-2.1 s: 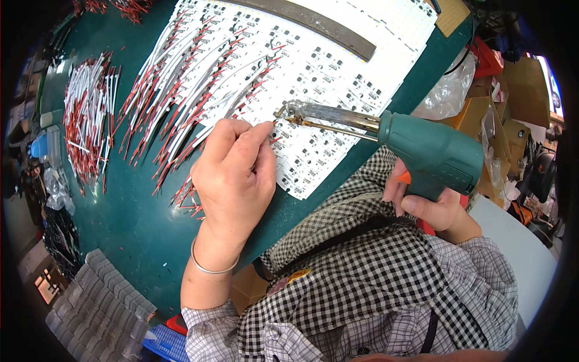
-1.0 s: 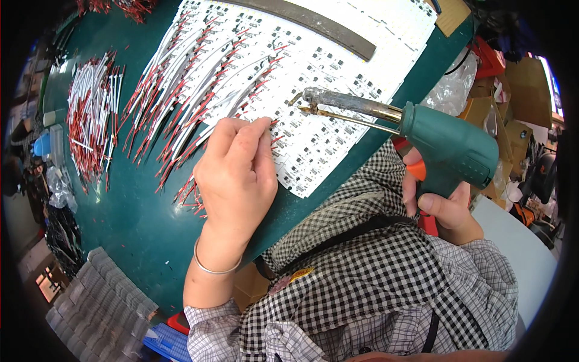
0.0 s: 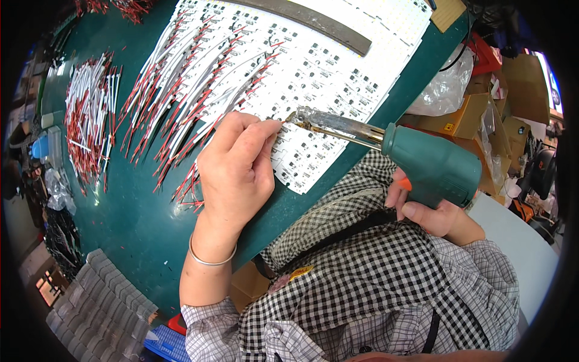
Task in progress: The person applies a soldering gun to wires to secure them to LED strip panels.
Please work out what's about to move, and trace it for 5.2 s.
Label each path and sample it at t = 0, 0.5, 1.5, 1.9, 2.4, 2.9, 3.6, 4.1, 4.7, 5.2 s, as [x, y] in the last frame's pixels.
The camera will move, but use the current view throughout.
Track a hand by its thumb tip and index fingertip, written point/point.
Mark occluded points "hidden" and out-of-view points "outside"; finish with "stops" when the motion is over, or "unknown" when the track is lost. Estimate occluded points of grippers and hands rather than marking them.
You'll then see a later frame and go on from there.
green soldering gun: [427, 159] [427, 160] hidden hidden hidden [511, 52] [509, 59] [511, 59] stops
handful of red and white wires: hidden hidden hidden hidden hidden hidden [97, 128] [83, 150] [82, 172] [116, 210]
left hand: [265, 133]/[273, 126] [265, 132]/[275, 124] [263, 144]/[269, 132] [185, 168]/[179, 160] [125, 80]/[113, 84] [108, 81]/[104, 84] [112, 140]/[102, 142] [90, 156]/[84, 156] [98, 181]/[97, 176] [118, 194]/[106, 188]
right hand: [405, 209]/[393, 173] [403, 212]/[393, 170] [513, 82]/[489, 35] outside [509, 62]/[498, 27] [494, 87]/[491, 51] [488, 102]/[485, 59] [494, 98]/[484, 56] [494, 98]/[481, 55] [490, 96]/[478, 53]

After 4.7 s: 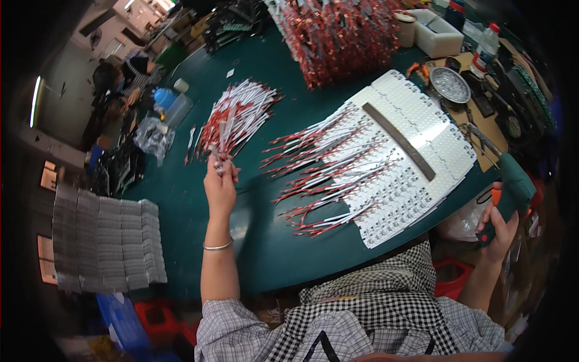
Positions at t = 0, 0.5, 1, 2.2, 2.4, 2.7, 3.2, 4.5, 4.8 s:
green soldering gun: [516, 181] [516, 180] [516, 181] [502, 203] [501, 205] [493, 214] [475, 225] [458, 224] [457, 226]
handful of red and white wires: [223, 148] [233, 190] [251, 176] [278, 186] [309, 188] [349, 215] [369, 227] [376, 226] [377, 226]
left hand: [230, 163]/[231, 160] [245, 182]/[237, 172] [260, 178]/[246, 181] [314, 187]/[302, 182] [343, 193]/[337, 186] [360, 205]/[366, 194] [363, 213]/[375, 198] stops
right hand: [495, 209]/[497, 184] [494, 208]/[495, 183] [495, 209]/[494, 184] [482, 236]/[485, 206] [478, 243]/[482, 208] [470, 251]/[476, 215] [454, 262]/[455, 229] [439, 256]/[440, 236] [438, 257]/[440, 233]

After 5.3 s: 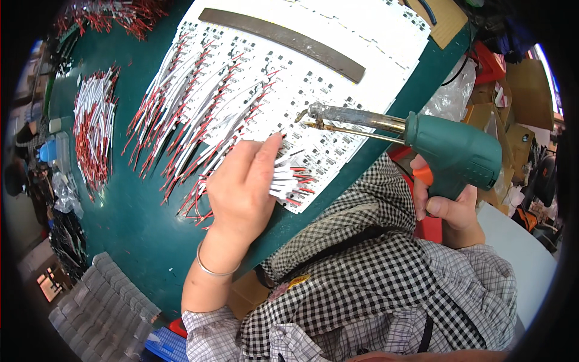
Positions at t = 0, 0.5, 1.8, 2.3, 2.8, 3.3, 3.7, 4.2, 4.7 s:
green soldering gun: [451, 145] [433, 170] [531, 139] [460, 144] [453, 146] [438, 143] [429, 142] [452, 131] [447, 158]
handful of red and white wires: [282, 181] [282, 187] [246, 180] [273, 164] [280, 170] [276, 168] [282, 172] [284, 170] [268, 167]
left hand: [262, 162]/[275, 137] [270, 165]/[282, 139] [246, 154]/[246, 124] [256, 151]/[276, 116] [262, 154]/[278, 128] [267, 156]/[280, 127] [263, 160]/[281, 127] [262, 160]/[280, 128] [277, 158]/[291, 131]
right hand: [428, 207]/[422, 153] [411, 223]/[403, 199] [495, 200]/[497, 133] [435, 209]/[429, 151] [428, 209]/[419, 157] [419, 206]/[411, 155] [411, 200]/[402, 155] [434, 195]/[425, 137] [423, 217]/[418, 165]

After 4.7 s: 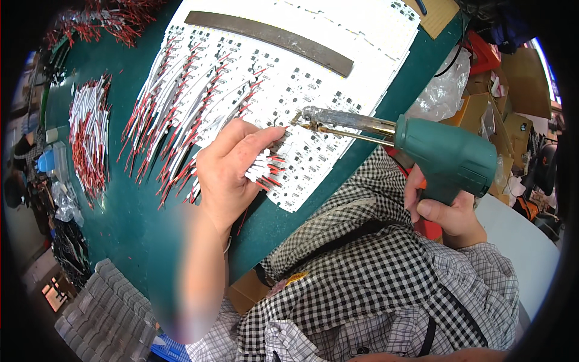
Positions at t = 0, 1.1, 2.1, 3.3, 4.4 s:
green soldering gun: [442, 149] [437, 163] [522, 52] [473, 133] [442, 142]
handful of red and white wires: [260, 167] [278, 178] [273, 177] [277, 169] [284, 170]
left hand: [269, 158]/[281, 129] [263, 161]/[279, 134] [267, 166]/[277, 137] [258, 154]/[275, 121] [267, 162]/[279, 119]
right hand: [420, 211]/[412, 158] [414, 217]/[407, 177] [509, 107]/[474, 45] [445, 199]/[439, 138] [419, 202]/[408, 159]

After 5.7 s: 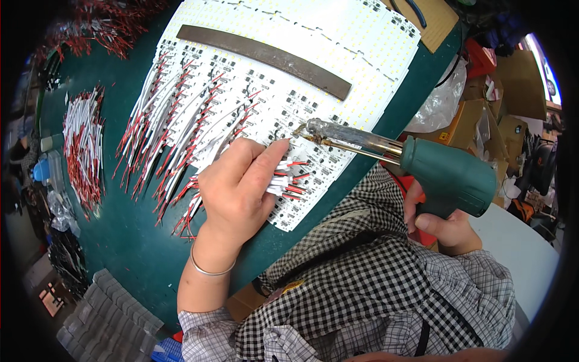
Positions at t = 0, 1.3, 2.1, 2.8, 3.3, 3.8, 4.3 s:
green soldering gun: [445, 170] [475, 143] [457, 153] [438, 153] [460, 143] [461, 167] [438, 169]
handful of red and white wires: [280, 180] [262, 179] [272, 172] [274, 174] [275, 175] [272, 175] [270, 173]
left hand: [260, 172]/[282, 142] [248, 158]/[260, 124] [262, 162]/[280, 129] [262, 165]/[282, 129] [266, 164]/[280, 127] [273, 159]/[285, 128] [273, 156]/[286, 130]
right hand: [419, 225]/[410, 180] [448, 213]/[437, 152] [427, 218]/[417, 161] [412, 212]/[408, 162] [428, 208]/[421, 158] [432, 222]/[422, 171] [409, 218]/[406, 189]

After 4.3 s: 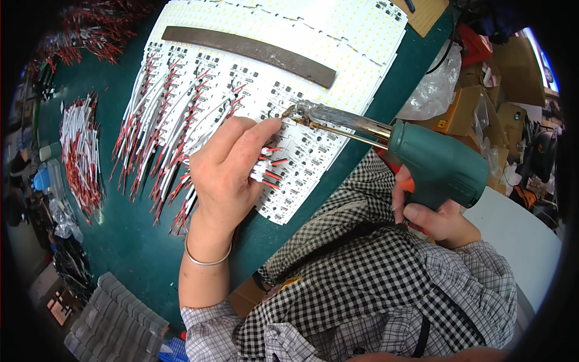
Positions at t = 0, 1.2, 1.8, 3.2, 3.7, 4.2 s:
green soldering gun: [434, 157] [470, 136] [462, 135] [460, 122] [463, 146] [443, 152]
handful of red and white wires: [260, 167] [253, 148] [266, 157] [264, 153] stops
left hand: [263, 150]/[274, 122] [242, 144]/[258, 114] [252, 139]/[266, 108] [269, 141]/[272, 107] [261, 140]/[280, 107] [259, 138]/[281, 109]
right hand: [407, 208]/[402, 179] [439, 205]/[430, 145] [432, 202]/[425, 142] [428, 191]/[425, 133] [432, 206]/[424, 157] [413, 206]/[407, 168]

